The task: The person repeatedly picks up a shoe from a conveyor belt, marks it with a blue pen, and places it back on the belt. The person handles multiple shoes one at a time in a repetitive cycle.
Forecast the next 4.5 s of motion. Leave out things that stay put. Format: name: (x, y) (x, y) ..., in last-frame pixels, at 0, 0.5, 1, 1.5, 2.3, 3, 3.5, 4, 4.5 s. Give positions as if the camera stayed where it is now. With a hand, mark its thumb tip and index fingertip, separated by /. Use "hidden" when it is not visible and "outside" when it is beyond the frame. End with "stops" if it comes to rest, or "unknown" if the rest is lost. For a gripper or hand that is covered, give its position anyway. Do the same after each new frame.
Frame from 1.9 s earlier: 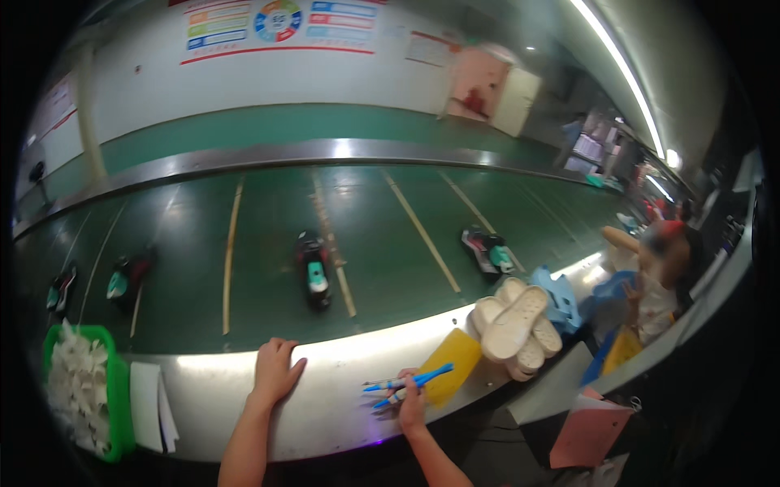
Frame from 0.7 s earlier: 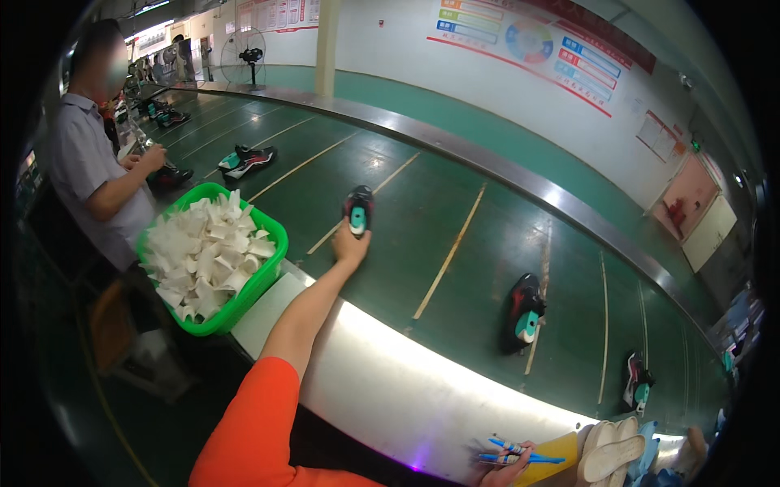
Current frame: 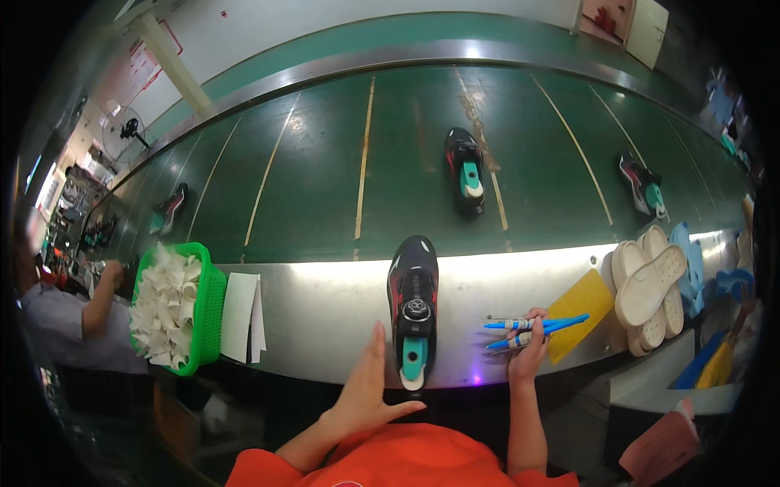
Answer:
bundle of blue pens: (526, 330) (524, 329) (526, 327) (535, 323) (503, 415) (492, 416) (515, 400) (569, 411) (562, 381)
black and red shoe on teal last: (413, 310) (405, 319) (397, 328) (364, 385) (395, 371) (404, 372) (424, 373) (428, 376) (396, 362)
left hand: (422, 395)/(379, 321) (425, 315)/(430, 299) (405, 248)/(397, 235) (442, 339)/(439, 291) (445, 365)/(441, 320) (446, 368)/(442, 327) (456, 372)/(457, 329) (456, 372)/(456, 333) (449, 356)/(442, 313)
right hand: (540, 315)/(530, 317) (536, 313)/(526, 315) (537, 311)/(528, 313) (534, 314)/(537, 311) (494, 417)/(544, 416) (481, 429)/(533, 415) (514, 411)/(560, 388) (568, 410)/(619, 387) (569, 374)/(591, 360)

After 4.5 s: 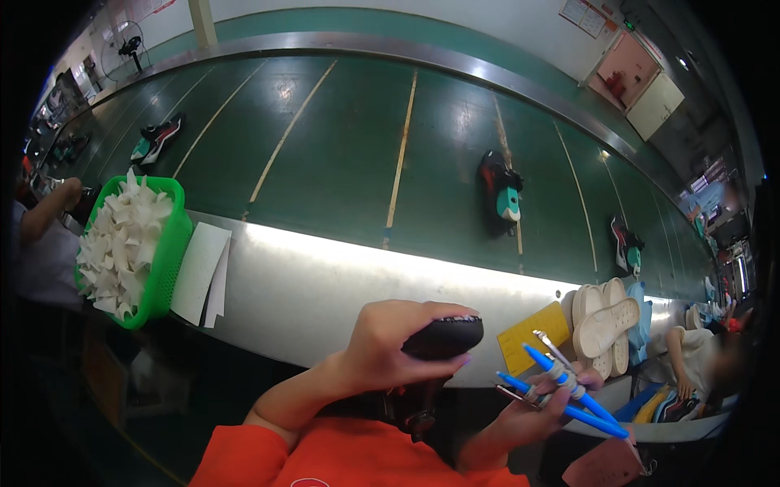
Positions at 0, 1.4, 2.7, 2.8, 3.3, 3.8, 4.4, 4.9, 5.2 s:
bundle of blue pens: (556, 390) (516, 390) (541, 434) (541, 442) (534, 454) (534, 452) (528, 452) (539, 454) (533, 463)
black and red shoe on teal last: (434, 356) (400, 321) (417, 383) (423, 386) (430, 391) (431, 390) (430, 386) (427, 378) (428, 369)
left hand: (458, 355)/(466, 314) (427, 295)/(411, 252) (433, 428)/(451, 368) (437, 431)/(457, 371) (441, 436)/(466, 383) (442, 435)/(466, 381) (439, 431)/(462, 382) (441, 419)/(467, 364) (446, 415)/(469, 344)
right hand: (568, 382)/(577, 375) (539, 385)/(527, 376) (580, 437)/(549, 425) (579, 447)/(548, 435) (565, 466)/(534, 447) (565, 465)/(534, 445) (556, 463)/(528, 445) (530, 476)/(520, 442) (502, 484)/(506, 440)

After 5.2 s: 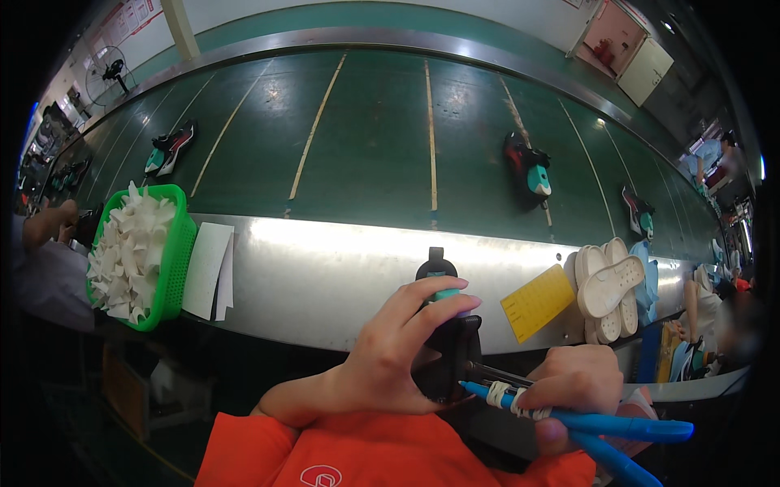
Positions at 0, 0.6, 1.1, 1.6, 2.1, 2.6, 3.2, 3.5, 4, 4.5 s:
bundle of blue pens: (551, 412) (552, 342) (541, 350) (495, 322) (492, 307) (487, 298) (496, 309) (504, 303) stops
black and red shoe on teal last: (441, 335) (426, 328) (477, 230) (525, 168) stops
left hand: (462, 376)/(476, 301) (436, 392)/(456, 394) (479, 300)/(501, 274) (523, 425)/(554, 440) (324, 193)/(317, 173) (315, 210)/(312, 208) (333, 214)/(331, 212) (331, 221)/(327, 222) stops
right hand: (523, 435)/(523, 391) (568, 332)/(554, 331) (554, 339)/(540, 340) (499, 314)/(485, 317) (507, 299)/(494, 298) (500, 293)/(490, 288) (505, 293)/(497, 289) (515, 294)/(501, 294) (511, 295)/(502, 294) (505, 294)/(501, 293)

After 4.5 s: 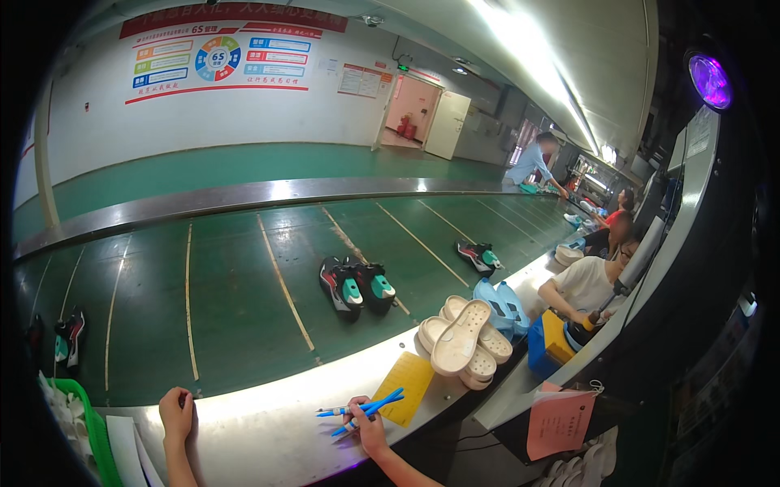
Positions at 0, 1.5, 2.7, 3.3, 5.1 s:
left hand: (188, 397)/(187, 397) (184, 397)/(183, 397) (180, 397)/(180, 399) (180, 398)/(179, 399) (185, 388)/(181, 380)
right hand: (353, 405)/(350, 405) (350, 405)/(347, 408) (346, 408)/(341, 410) (344, 409)/(339, 411) (358, 404)/(366, 393)

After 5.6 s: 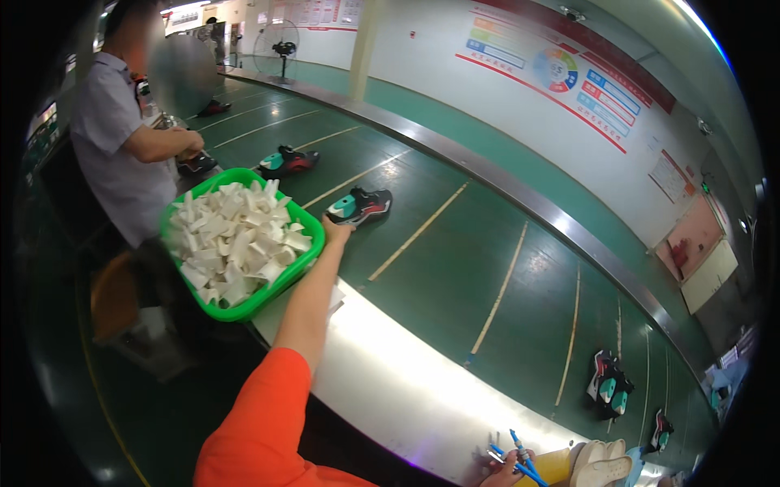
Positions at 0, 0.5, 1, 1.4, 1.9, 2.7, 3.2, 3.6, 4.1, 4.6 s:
bundle of blue pens: (518, 460) (509, 460) (507, 458) (509, 456) (527, 466) (527, 483) (530, 483) (535, 483) stops
black and red shoe on teal last: (360, 208) (415, 250) (495, 399) (463, 405) (521, 418) (518, 419) stops
left hand: (355, 227)/(328, 214) (400, 266)/(391, 240) (419, 460)/(416, 396) (467, 369)/(456, 351) (493, 449)/(511, 424) (488, 452)/(513, 425) (488, 454)/(513, 427) (492, 453)/(519, 427) stops
right hand: (510, 454)/(520, 450) (508, 452)/(521, 450) (502, 452)/(517, 450) (503, 449)/(517, 447) (524, 463)/(540, 460) (502, 484)/outside (519, 478)/outside (526, 479)/outside (530, 478)/outside (536, 475)/outside

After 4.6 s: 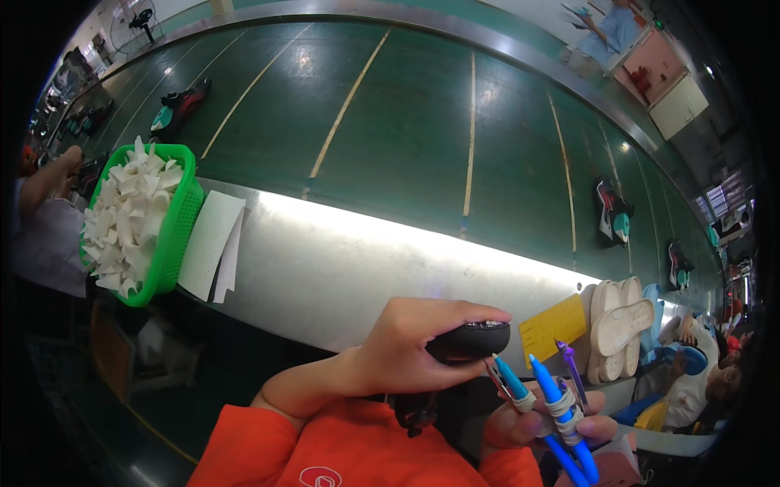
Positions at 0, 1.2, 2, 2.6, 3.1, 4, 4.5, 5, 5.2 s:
bundle of blue pens: (547, 407) (569, 404) (566, 382) (537, 365) (534, 371) (530, 392) (534, 400) (553, 455) (542, 453)
black and red shoe on teal last: (457, 356) (471, 365) (450, 353) (424, 327) (442, 393) (398, 309) (402, 317) (441, 383) (435, 377)
left hand: (478, 360)/(504, 315) (487, 369)/(519, 329) (483, 353)/(498, 312) (464, 305)/(465, 264) (472, 388)/(487, 359) (416, 249)/(389, 223) (396, 387)/(412, 412) (453, 425)/(479, 378) (449, 416)/(476, 372)
right hand: (540, 396)/(574, 407) (557, 399)/(598, 393) (574, 383)/(592, 366) (547, 358)/(550, 349) (546, 362)/(549, 353) (562, 381)/(539, 379) (563, 389)/(538, 391) (592, 457)/(560, 443) (579, 465)/(549, 446)

